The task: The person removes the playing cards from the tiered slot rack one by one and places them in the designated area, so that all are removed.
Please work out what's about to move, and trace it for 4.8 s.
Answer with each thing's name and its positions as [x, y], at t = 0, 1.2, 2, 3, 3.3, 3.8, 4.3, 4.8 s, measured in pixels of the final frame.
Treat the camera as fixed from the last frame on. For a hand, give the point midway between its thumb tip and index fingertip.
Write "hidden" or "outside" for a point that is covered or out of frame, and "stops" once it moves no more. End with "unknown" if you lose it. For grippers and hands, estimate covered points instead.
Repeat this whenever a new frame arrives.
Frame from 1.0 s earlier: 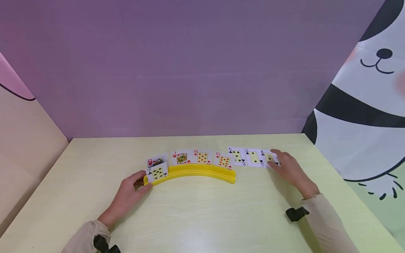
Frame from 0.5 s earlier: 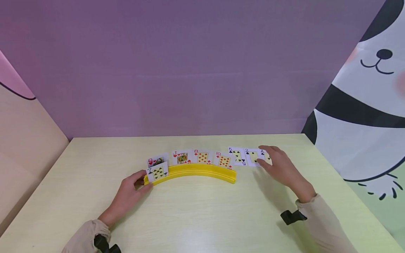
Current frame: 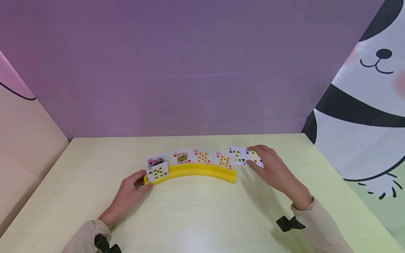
right hand: [253, 155] [227, 168] [182, 171] [174, 178] [175, 177] [175, 176] [175, 173] [173, 178]

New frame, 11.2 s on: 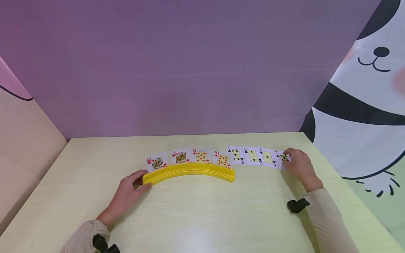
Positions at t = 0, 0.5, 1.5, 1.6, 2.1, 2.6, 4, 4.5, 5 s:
right hand: [289, 156] [285, 153] [272, 145] [270, 145] [262, 145] [248, 149] [236, 160] stops

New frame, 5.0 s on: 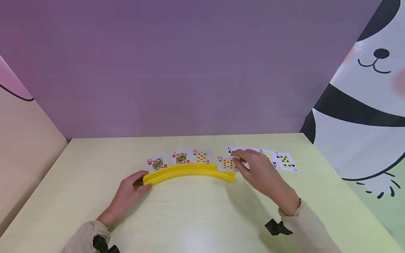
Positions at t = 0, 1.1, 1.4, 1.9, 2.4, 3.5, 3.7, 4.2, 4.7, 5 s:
ten of diamonds playing card: [228, 164] [255, 173] [256, 171] [248, 173] [243, 178] [243, 179] [243, 180] [244, 176] stops
right hand: [239, 159] [264, 166] [263, 165] [256, 168] [251, 175] [251, 178] [251, 179] [249, 176] [242, 172] [238, 171]

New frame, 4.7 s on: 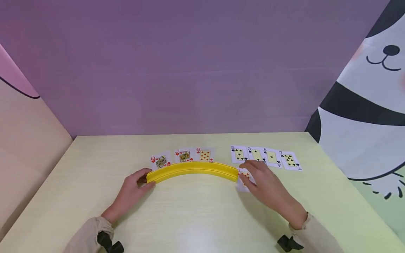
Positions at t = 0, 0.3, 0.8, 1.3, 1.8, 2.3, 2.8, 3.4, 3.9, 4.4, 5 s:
right hand: [246, 170] [241, 169] [230, 166] [222, 159] [219, 163] [218, 165] [218, 165] [219, 166] [219, 166] [219, 166] [222, 161]

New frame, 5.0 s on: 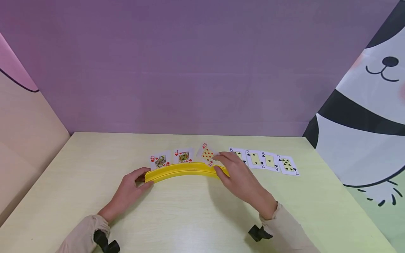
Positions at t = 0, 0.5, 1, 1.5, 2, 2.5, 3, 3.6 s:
eight of diamonds playing card: [208, 155] [215, 150] [231, 163] [242, 164] [261, 166] [269, 175] [265, 182] hidden
right hand: [221, 163] [227, 157] [238, 161] [254, 162] [270, 159] [276, 165] [270, 177] unknown

